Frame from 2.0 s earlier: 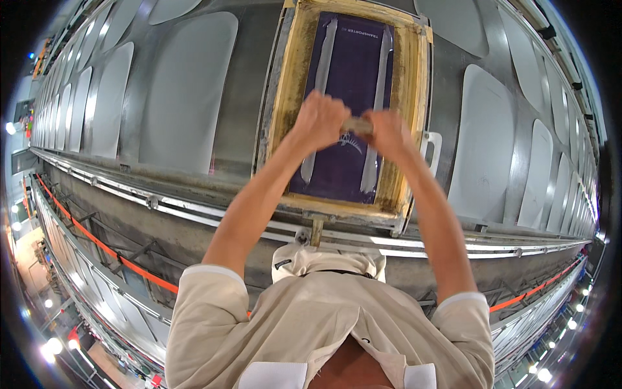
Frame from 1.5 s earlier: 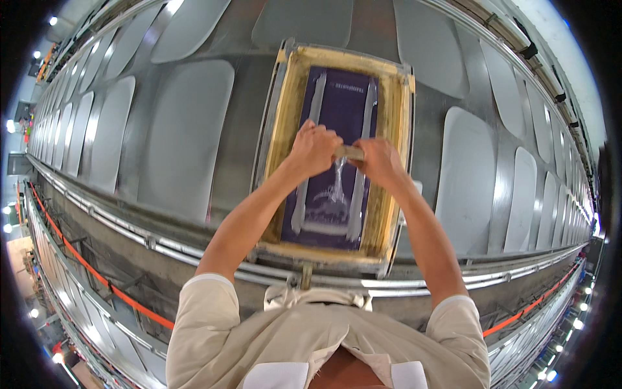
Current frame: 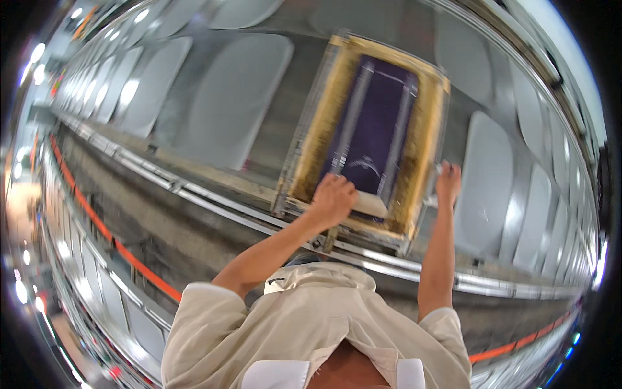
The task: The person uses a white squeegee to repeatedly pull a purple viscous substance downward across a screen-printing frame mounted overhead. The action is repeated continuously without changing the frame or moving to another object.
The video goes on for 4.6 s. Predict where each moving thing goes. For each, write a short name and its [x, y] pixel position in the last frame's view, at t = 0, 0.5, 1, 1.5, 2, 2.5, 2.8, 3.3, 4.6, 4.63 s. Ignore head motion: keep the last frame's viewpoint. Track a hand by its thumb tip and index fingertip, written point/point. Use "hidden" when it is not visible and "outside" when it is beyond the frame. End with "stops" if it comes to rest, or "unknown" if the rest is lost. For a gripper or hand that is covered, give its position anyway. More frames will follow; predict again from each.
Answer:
white squeegee with wooden handle: [362, 202] [301, 174] [212, 173] [249, 87] [278, 30] [255, 93] [227, 153] [277, 34] [228, 152] [227, 153]
wooden screen-printing frame with purple mesh: [369, 138] [328, 110] [263, 98] [261, 106] [258, 103] [258, 103] [258, 103] [258, 103] [277, 104] [276, 105]
left hand: [347, 201]/[351, 196] [284, 179]/[288, 171] [203, 174]/[206, 169] [235, 91]/[243, 83] [269, 36]/[268, 28] [242, 95]/[241, 90] [215, 153]/[217, 147] [264, 41]/[266, 34] [218, 151]/[219, 149] [218, 151]/[219, 150]
right hand: [444, 162]/[447, 163] [400, 134]/[400, 141] [319, 107]/[322, 116] [308, 94]/[320, 95] [283, 35]/[289, 31] [263, 101]/[263, 94] [237, 160]/[236, 149] [281, 43]/[286, 36] [328, 112]/[337, 118] [326, 113]/[334, 121]

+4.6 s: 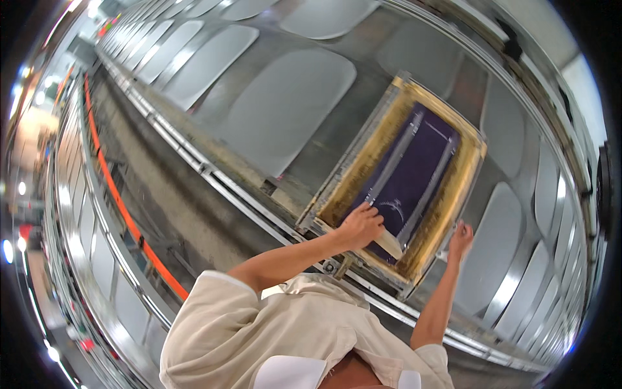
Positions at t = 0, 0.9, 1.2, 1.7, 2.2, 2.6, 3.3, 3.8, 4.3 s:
white squeegee with wooden handle: [383, 239] [247, 167] [282, 134] [337, 60] [273, 147] [229, 130] [281, 105] [300, 83] [318, 77]
wooden screen-printing frame with purple mesh: [402, 181] [307, 116] stops
left hand: [372, 233]/[372, 232] [235, 168]/[243, 161] [266, 133]/[278, 130] [331, 61]/[332, 54] [260, 148]/[265, 142] [228, 134]/[224, 138] [273, 115]/[270, 111] [293, 93]/[288, 89] [307, 84]/[303, 80]
right hand: [460, 220]/[459, 225] [359, 139]/[360, 147] [360, 147]/[362, 154] [354, 150]/[354, 156] [358, 144]/[359, 151] [356, 138]/[357, 147] [357, 140]/[358, 148] [356, 143]/[357, 152] [356, 143]/[364, 148]

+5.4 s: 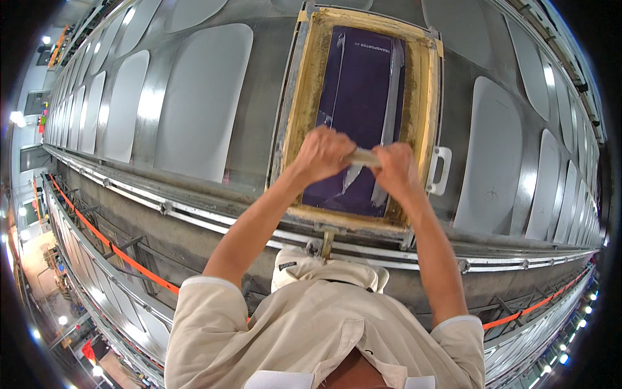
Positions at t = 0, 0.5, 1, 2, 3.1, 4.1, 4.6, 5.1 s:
white squeegee with wooden handle: [361, 158] [375, 100] [377, 41] [361, 186] [200, 148] [229, 28] [203, 167] [224, 32]
wooden screen-printing frame with purple mesh: [357, 121] [357, 121] [357, 121] [371, 110] [233, 103] [223, 102] stops
left hand: [345, 161]/[349, 151] [359, 101]/[361, 91] [367, 46]/[363, 36] [347, 186]/[350, 180] [190, 155]/[192, 145] [220, 36]/[220, 28] [194, 169]/[193, 162] [216, 41]/[215, 33]
right hand: [374, 166]/[378, 158] [385, 109]/[389, 98] [386, 49]/[390, 41] [450, 124]/[450, 128] [294, 109]/[302, 113] [235, 34]/[239, 27] [212, 170]/[209, 160] [229, 38]/[233, 30]

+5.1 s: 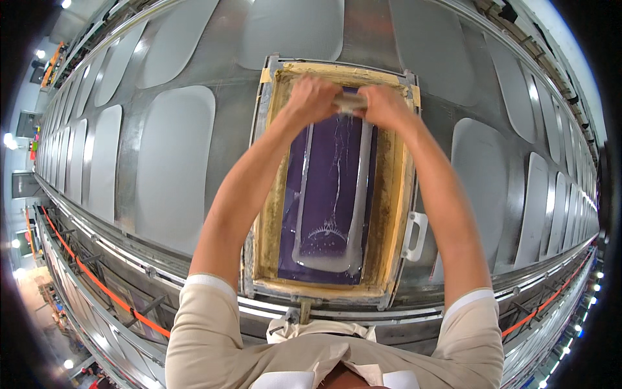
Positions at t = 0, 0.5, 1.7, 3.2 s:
white squeegee with wooden handle: [349, 101] [350, 99] [307, 257] [192, 77]
wooden screen-printing frame with purple mesh: [331, 180] [331, 180] [307, 169] [172, 153]
left hand: [336, 110]/[334, 98] [338, 107]/[335, 94] [291, 258]/[292, 253] [186, 87]/[185, 77]
right hand: [356, 111]/[360, 102] [359, 108]/[360, 98] [406, 187]/[409, 192] [191, 83]/[196, 68]

